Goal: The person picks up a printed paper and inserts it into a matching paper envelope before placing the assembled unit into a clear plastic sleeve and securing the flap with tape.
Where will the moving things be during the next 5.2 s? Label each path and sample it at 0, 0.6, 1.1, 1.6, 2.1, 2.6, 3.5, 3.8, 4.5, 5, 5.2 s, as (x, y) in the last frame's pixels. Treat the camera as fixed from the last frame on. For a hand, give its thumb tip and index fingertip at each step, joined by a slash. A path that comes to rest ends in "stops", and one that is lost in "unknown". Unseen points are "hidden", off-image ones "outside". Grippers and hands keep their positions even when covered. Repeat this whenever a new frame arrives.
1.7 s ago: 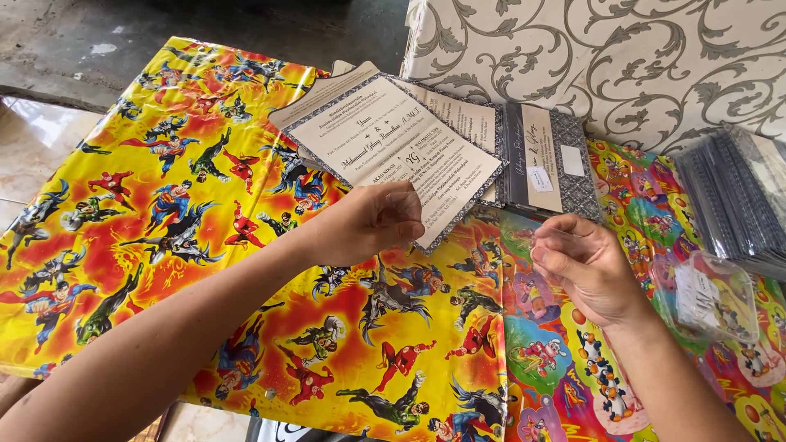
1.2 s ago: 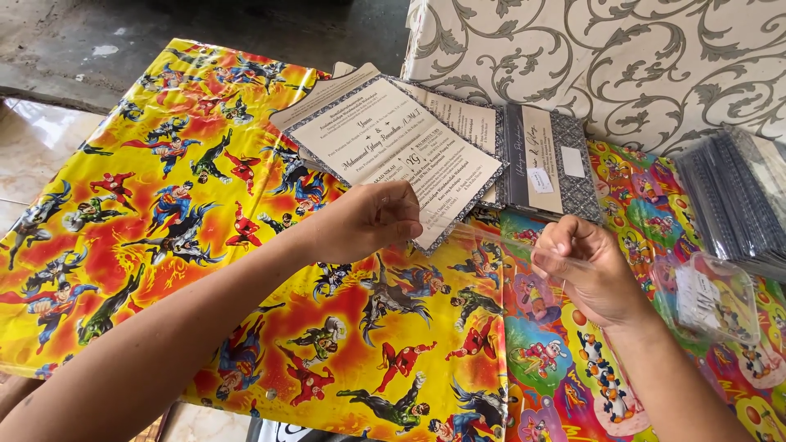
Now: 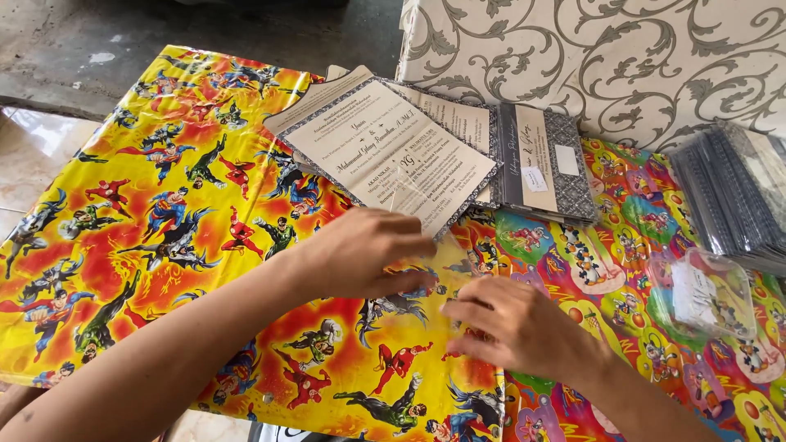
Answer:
clear plastic sleeve: (432, 246) (435, 314) (395, 338) (393, 310) (392, 308) (388, 320) stops
left hand: (435, 283)/(429, 260) (431, 364)/(426, 340) (422, 316)/(417, 289) (385, 267)/(372, 238) (439, 331)/(447, 283) (436, 350)/(451, 285) (430, 377)/(458, 299) (430, 375)/(457, 298) (423, 380)/(471, 293) (424, 382)/(465, 285) (428, 383)/(451, 294)
right hand: (444, 345)/(443, 313) (480, 295)/(465, 291) (469, 323)/(448, 309) (466, 317)/(450, 298) (456, 319)/(445, 300) (441, 357)/(435, 337) (457, 340)/(458, 338) (459, 337)/(461, 336) (460, 364)/(459, 352) (460, 349)/(459, 351) (462, 350)/(466, 348)

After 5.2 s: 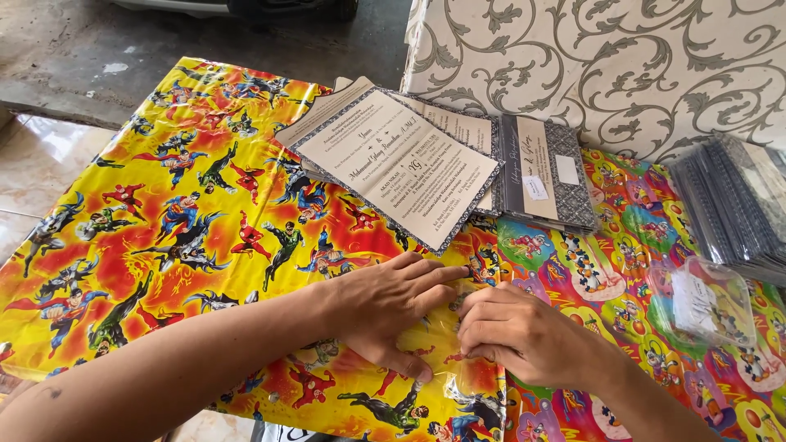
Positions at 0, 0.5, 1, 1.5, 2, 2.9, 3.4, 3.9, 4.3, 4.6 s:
left hand: (430, 383)/(453, 297) (433, 375)/(455, 306) (431, 375)/(472, 295) (430, 373)/(465, 304) (442, 346)/(465, 300) (443, 362)/(477, 288) (447, 360)/(467, 278) (452, 357)/(445, 266) stops
right hand: (464, 352)/(467, 350) (473, 348)/(476, 352) (489, 353)/(494, 351) (490, 295)/(468, 290) (473, 298)/(469, 285) (472, 289)/(481, 274) (495, 264)/(495, 254) (460, 345)/(443, 320) (464, 331)/(471, 328) (471, 310)/(493, 322)

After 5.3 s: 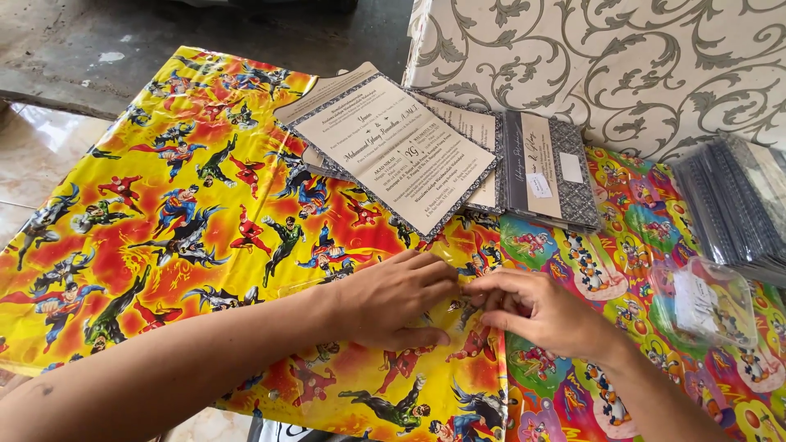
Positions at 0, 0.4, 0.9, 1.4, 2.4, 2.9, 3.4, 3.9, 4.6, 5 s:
clear plastic sleeve: (387, 313) (398, 324) (416, 345) (426, 330) stops
cream and navy folding invitation card: (392, 150) (392, 150) (392, 150) (392, 151) (458, 203) (465, 200) (476, 217) (490, 191) (540, 188) (512, 246)
left hand: (449, 342)/(463, 290) (445, 335)/(444, 288) (440, 301)/(432, 277) (399, 230)/(403, 211) (403, 181)/(396, 155) (417, 193)/(405, 157) (441, 242)/(431, 247) (412, 202)/(414, 213) (441, 261)/(441, 253) (421, 248)/(423, 260)
right hand: (481, 323)/(461, 291) (490, 310)/(475, 307) (496, 325)/(478, 337) (493, 297)/(477, 280) (513, 245)/(518, 222) (531, 241)/(527, 222) (494, 250)/(493, 236) (600, 196)/(598, 195) (560, 252)/(546, 255) (595, 251)/(591, 238)

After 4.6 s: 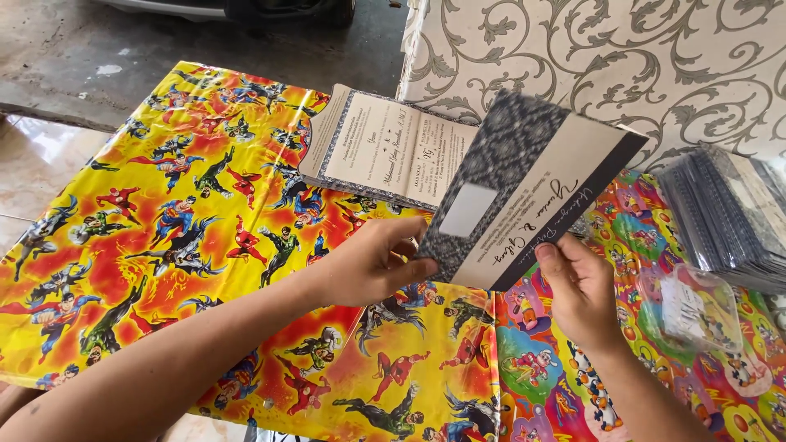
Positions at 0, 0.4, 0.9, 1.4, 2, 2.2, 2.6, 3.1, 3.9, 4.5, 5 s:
cream and navy folding invitation card: (526, 196) (499, 251) (469, 370) (468, 388) (470, 368) (462, 363) (468, 374) (493, 338) (496, 311) (518, 226) (480, 206)
left hand: (433, 267)/(433, 260) (414, 254)/(416, 267) (433, 319)/(429, 314) (446, 338)/(423, 339) (450, 321)/(433, 329) (442, 312)/(426, 320) (449, 324)/(431, 332) (435, 290)/(416, 301) (432, 260)/(413, 271) (438, 258)/(419, 242) (433, 254)/(434, 256)
right hand: (550, 259)/(536, 261) (582, 257)/(579, 244) (498, 319)/(488, 315) (465, 334)/(472, 324) (480, 312)/(477, 314) (527, 292)/(523, 292) (460, 317)/(459, 315) (532, 274)/(530, 274) (545, 253)/(547, 257) (620, 214)/(608, 219) (549, 250)/(547, 244)

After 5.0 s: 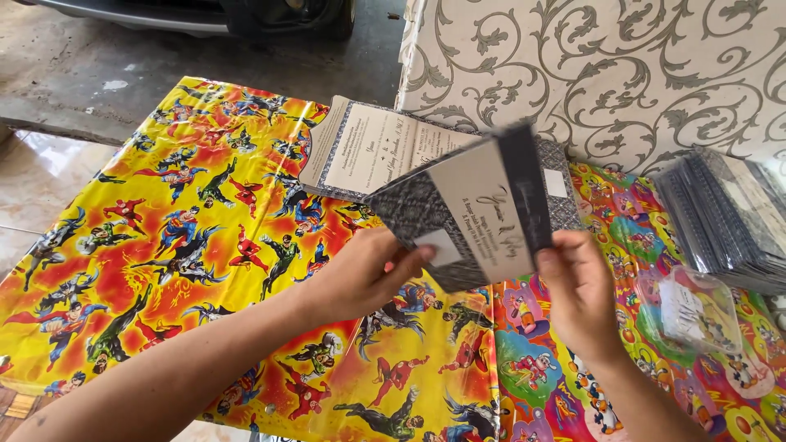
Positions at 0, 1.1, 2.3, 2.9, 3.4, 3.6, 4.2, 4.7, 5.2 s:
cream and navy folding invitation card: (473, 211) (490, 252) (492, 255) (486, 249) (499, 258) (513, 256) (548, 217) (468, 291) (452, 404)
left hand: (429, 259)/(430, 261) (425, 246)/(407, 275) (433, 252)/(412, 277) (434, 252)/(414, 282) (438, 270)/(431, 247) (442, 261)/(444, 239) (423, 310)/(430, 288) (419, 285)/(419, 281) (438, 305)/(432, 282)
right hand: (543, 254)/(542, 248) (532, 269)/(542, 247) (626, 216)/(622, 213) (548, 252)/(537, 230) (555, 261)/(538, 250) (579, 245)/(564, 240) (565, 269)/(560, 233) (498, 295)/(465, 272) (474, 381)/(436, 357)

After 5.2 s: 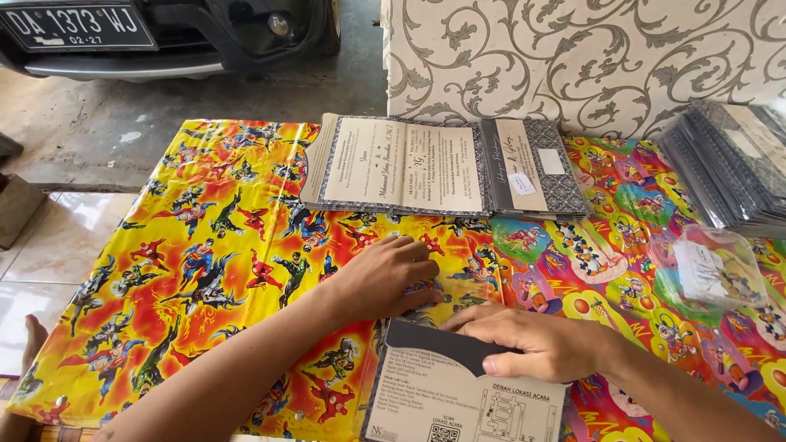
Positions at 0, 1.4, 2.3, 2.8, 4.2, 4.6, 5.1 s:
clear plastic sleeve: (440, 334) (438, 319) (439, 311) (440, 319) (443, 344) stops
cream and navy folding invitation card: (467, 390) (482, 404) (453, 375) (461, 404) (534, 222) stops
left hand: (443, 298)/(436, 277) (424, 255)/(415, 262) (405, 288)/(398, 289) (388, 269)/(383, 273) (393, 292)/(404, 283) (398, 293)/(407, 290) (421, 300)/(417, 261)
right hand: (484, 366)/(447, 348) (494, 384)/(453, 363) (482, 356)/(437, 326) (471, 383)/(419, 351) (476, 294)/(476, 302) (478, 290)/(495, 309) (503, 258)/(503, 278)

